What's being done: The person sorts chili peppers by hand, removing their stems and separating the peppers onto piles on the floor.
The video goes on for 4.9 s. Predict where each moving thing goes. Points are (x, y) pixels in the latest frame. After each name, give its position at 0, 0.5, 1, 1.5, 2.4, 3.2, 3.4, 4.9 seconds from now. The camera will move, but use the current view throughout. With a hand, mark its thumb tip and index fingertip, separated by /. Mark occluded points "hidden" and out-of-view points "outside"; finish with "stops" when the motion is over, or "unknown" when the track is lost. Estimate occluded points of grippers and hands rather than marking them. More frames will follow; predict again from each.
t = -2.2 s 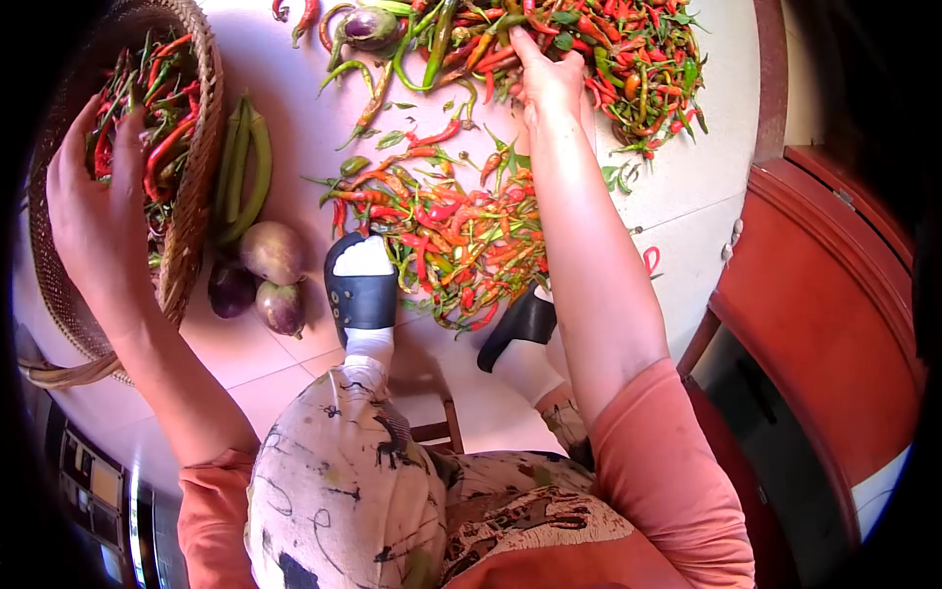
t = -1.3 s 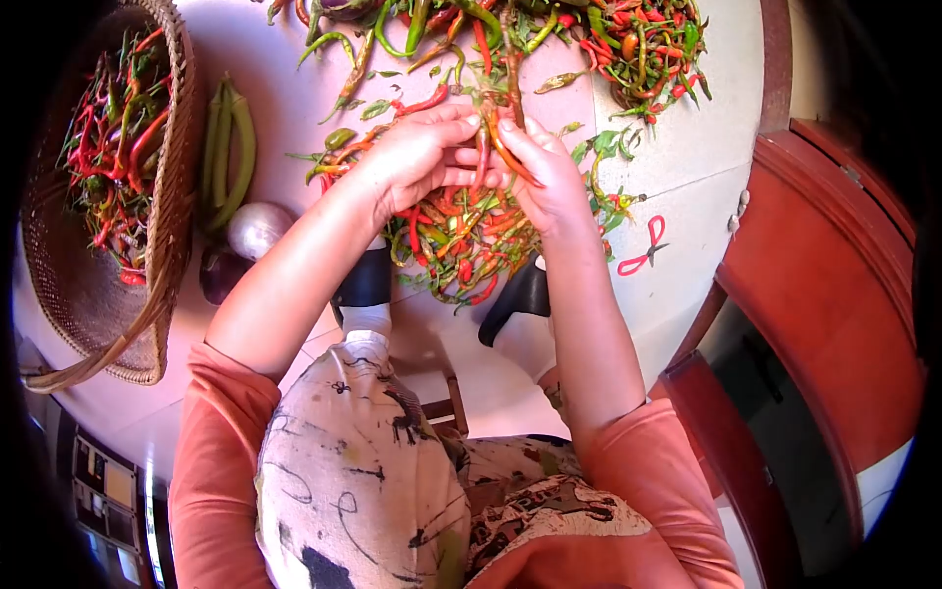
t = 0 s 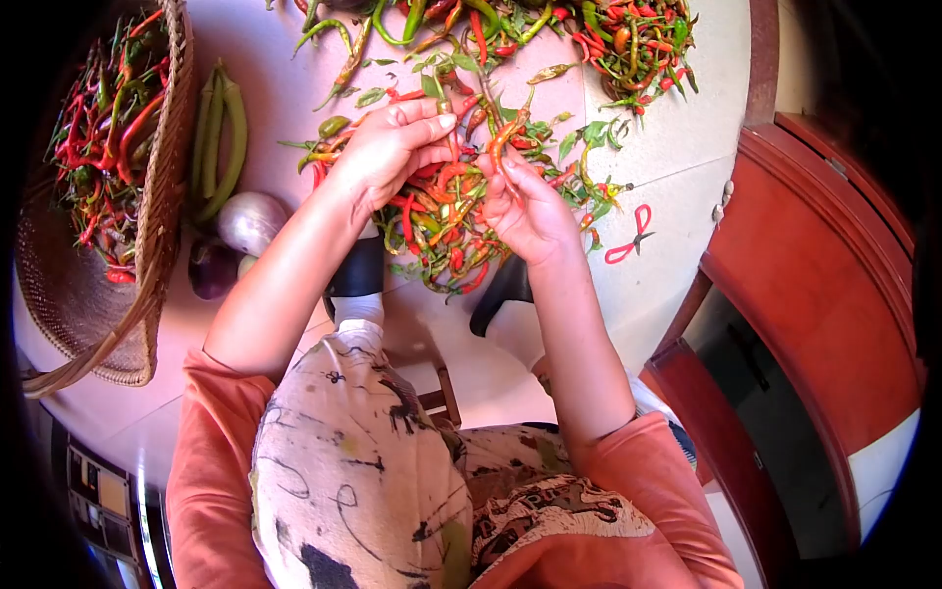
long orange-red chili: (497, 146) (501, 173) (435, 179) (428, 186) (418, 164) (449, 169) hidden hidden
red chili with leafy stem: (449, 130) (446, 144) (410, 179) (401, 186) hidden hidden hidden hidden
left hand: (448, 117)/(462, 113) (439, 128)/(461, 117) (431, 149)/(442, 143) (427, 153)/(445, 149) (423, 170)/(432, 169) (404, 192)/(402, 185) (408, 186)/(407, 179) (426, 140)/(430, 144)
right hand: (511, 159)/(503, 143) (512, 170)/(503, 154) (446, 178)/(441, 171) (456, 141)/(454, 137) (447, 170)/(453, 174) (470, 162)/(472, 178) (483, 153)/(485, 164) (494, 93)/(493, 90)

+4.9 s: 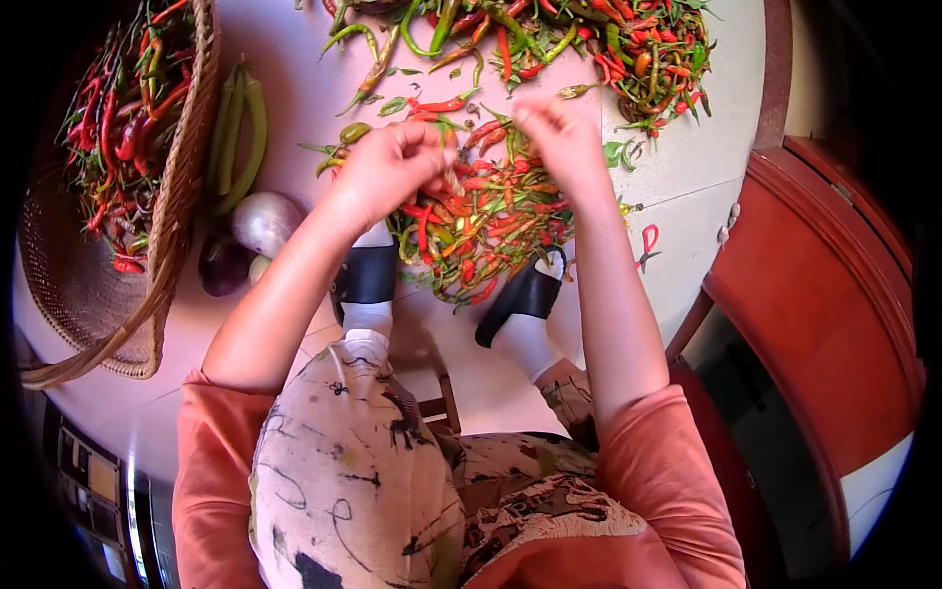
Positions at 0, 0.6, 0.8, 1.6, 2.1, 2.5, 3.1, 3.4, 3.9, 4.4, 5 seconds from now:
long slender red chili: hidden hidden hidden hidden (459, 114) (442, 159) (439, 93) (384, 134) (391, 86) (359, 102) (341, 101)
curved bright green chili: hidden hidden hidden hidden (543, 25) (522, 30) (469, 129) (426, 109) (413, 71) (366, 89) (350, 92)
olive-brown chili: hidden hidden hidden hidden hidden hidden hidden hidden (472, 88) (386, 91) (371, 96)
left hand: (451, 155)/(453, 159) (470, 193)/(466, 194) (478, 173)/(478, 168) (397, 339)/(364, 340) (443, 142)/(451, 152) (436, 109)/(464, 118) (464, 107)/(470, 100) (409, 96)/(441, 96) (434, 74)/(451, 66) (406, 106)/(415, 101) (393, 99)/(394, 99)
right hand: (518, 111)/(516, 108) (541, 117)/(541, 110) (527, 148)/(524, 134) (511, 54)/(525, 50) (477, 171)/(476, 163) (549, 7)/(543, 28) (484, 71)/(484, 92) (511, 6)/(527, 12) (490, 111)/(478, 118) (479, 30)/(490, 39) (491, 40)/(492, 54)

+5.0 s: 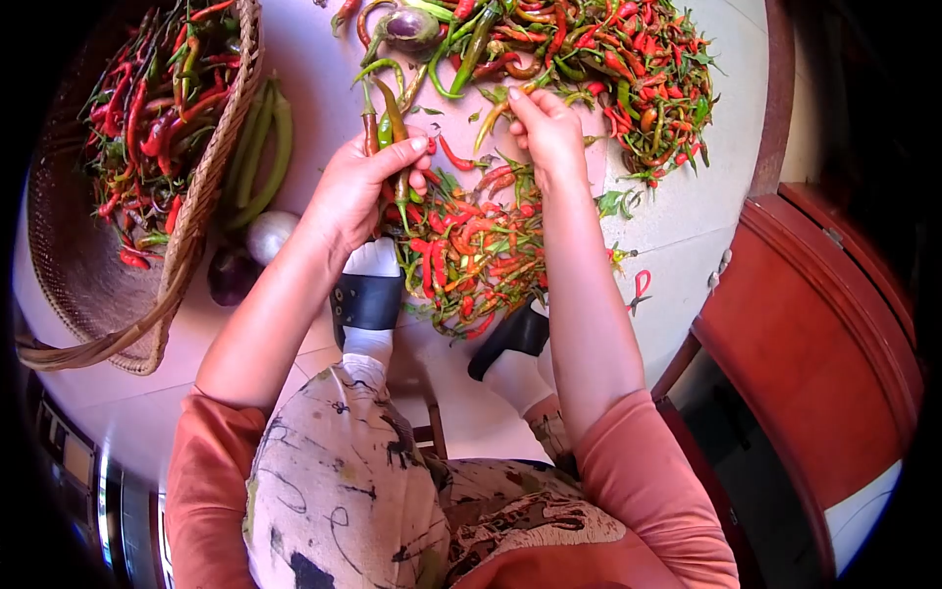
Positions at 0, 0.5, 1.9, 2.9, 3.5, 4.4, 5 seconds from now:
curled orange chili: hidden hidden (509, 221) (412, 171) hidden hidden hidden
small red chili: hidden hidden (482, 102) (478, 101) (445, 186) (395, 185) (427, 159)
large green chili: (473, 53) (473, 53) (473, 53) (473, 53) (473, 53) (473, 53) (509, 167)
left hand: (420, 142)/(420, 141) (419, 140)/(424, 136) (483, 135)/(505, 138) (371, 144)/(412, 104) (434, 153)/(458, 149) (390, 146)/(406, 161) (451, 166)/(455, 153)
right hand: (512, 90)/(511, 104) (494, 160)/(491, 147) (509, 180)/(504, 187) (487, 114)/(493, 96) (475, 173)/(471, 156) (569, 143)/(572, 128) (510, 180)/(510, 166)

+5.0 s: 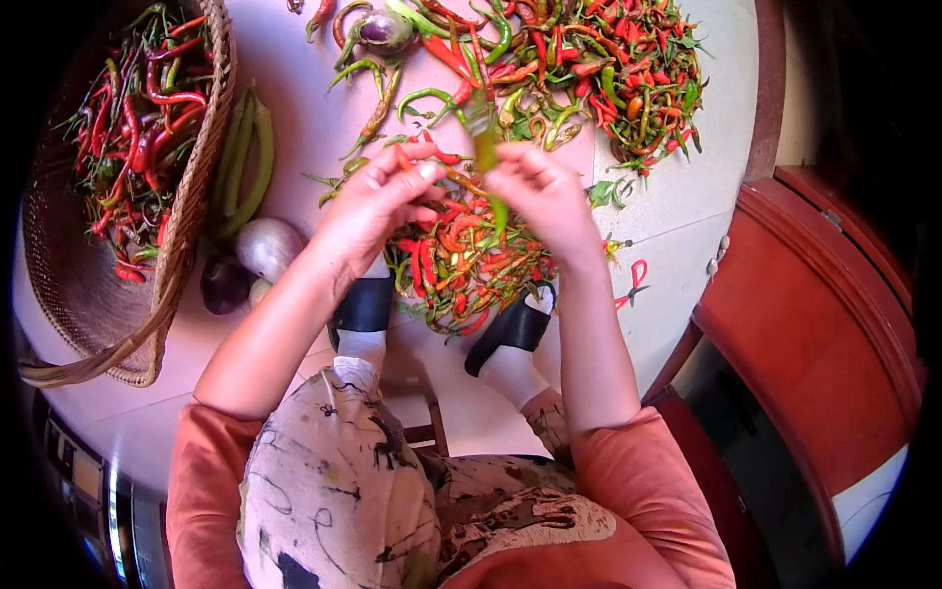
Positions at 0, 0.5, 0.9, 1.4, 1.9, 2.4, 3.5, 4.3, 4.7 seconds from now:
large green chili: (487, 162) (383, 218) (396, 207) (403, 210) (380, 205) (357, 208) (153, 272) (156, 167) (156, 167)
thin dark red chili: hidden (494, 72) (414, 155) (411, 148) (387, 150) (355, 158) hidden hidden hidden
thin orange-green chili: hidden hidden hidden hidden (503, 76) (503, 76) (438, 101) (359, 167) (354, 136)
plump red chili: (446, 57) (446, 57) (446, 57) (446, 57) (446, 57) (446, 57) (446, 57) (446, 57) (414, 127)
left hand: (428, 164)/(434, 151) (416, 165)/(416, 165) (419, 151)/(427, 144) (424, 160)/(430, 152) (402, 157)/(407, 159) (367, 158)/(372, 161) (200, 209)/(156, 156) (364, 188)/(371, 196) (360, 158)/(379, 147)
right hand: (489, 175)/(489, 160) (494, 95)/(505, 99) (477, 113)/(494, 100) (441, 190)/(439, 182) (475, 132)/(495, 128) (450, 130)/(467, 114) (423, 125)/(440, 121) (439, 102)/(450, 97) (426, 142)/(429, 135)

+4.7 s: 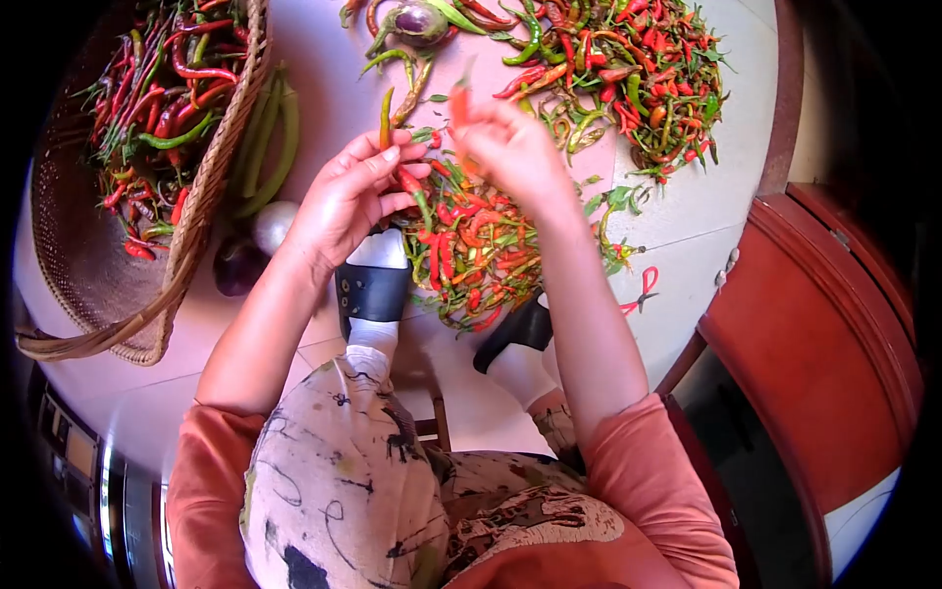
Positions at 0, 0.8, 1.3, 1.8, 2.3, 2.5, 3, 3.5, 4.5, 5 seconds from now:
plump red chili: (461, 118) (418, 161) (397, 160) (413, 175) (382, 164) (395, 165) (396, 150) (393, 147) (382, 151) (74, 152)
wrinkled red chili: hidden (507, 111) (518, 161) (442, 215) (415, 187) (427, 192) (434, 176) (430, 173) (419, 185) hidden
short light green chili: hidden hidden (477, 128) (477, 128) (485, 132) (517, 117) (441, 156) (438, 155) (429, 157) hidden
left hand: (391, 146)/(410, 137) (423, 169)/(436, 156) (423, 155)/(423, 162) (438, 179)/(447, 181) (404, 156)/(414, 153) (419, 162)/(429, 151) (431, 140)/(438, 137) (423, 139)/(426, 134) (412, 141)/(417, 126) unknown
right hand: (457, 135)/(459, 129) (518, 122)/(517, 105) (531, 152)/(513, 145) (448, 195)/(449, 203) (490, 138)/(494, 115) (516, 128)/(522, 120) (490, 189)/(472, 187) (464, 220)/(460, 218) (548, 141)/(553, 126) (671, 296)/(676, 281)

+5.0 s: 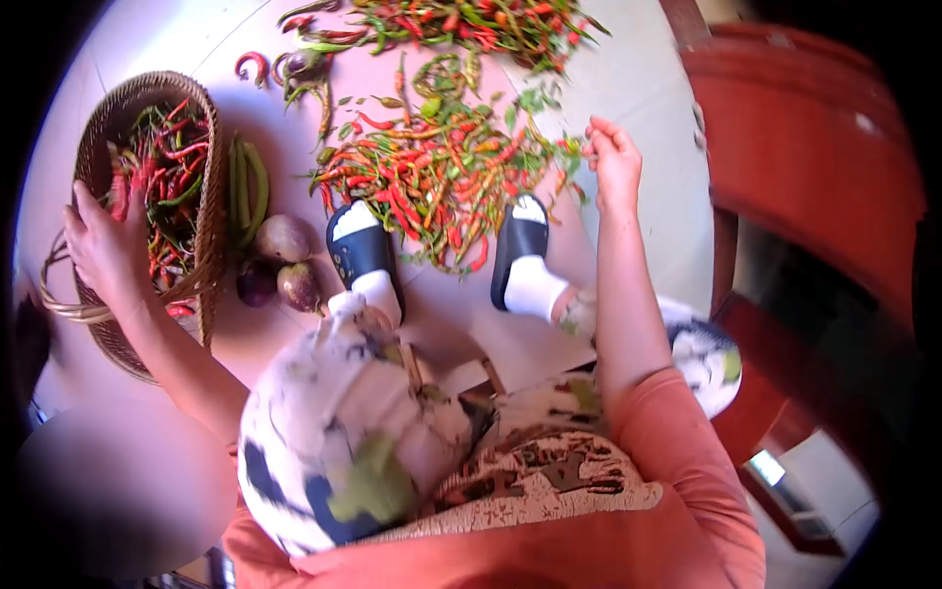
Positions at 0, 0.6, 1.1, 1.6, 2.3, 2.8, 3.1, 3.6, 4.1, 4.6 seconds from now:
short thin red chili: hidden hidden hidden hidden hidden hidden hidden (489, 73) (468, 117) (437, 102)
left hand: (125, 185)/(78, 181) (154, 257)/(160, 274) (153, 259)/(156, 279) (149, 251)/(153, 279) (156, 229)/(155, 259) (157, 226)/(155, 256) (293, 106)/(300, 83) (457, 141)/(455, 134) (463, 112)/(457, 119) (435, 64)/(465, 92)
right hand: (594, 132)/(593, 119) (797, 410)/(806, 393) (793, 493)/(806, 478) (851, 373)/(859, 336) (485, 27)/outside (533, 63)/(524, 42) (518, 85)/(513, 72) (485, 78)/(496, 67) (494, 77)/(498, 67) (481, 78)/(475, 67)

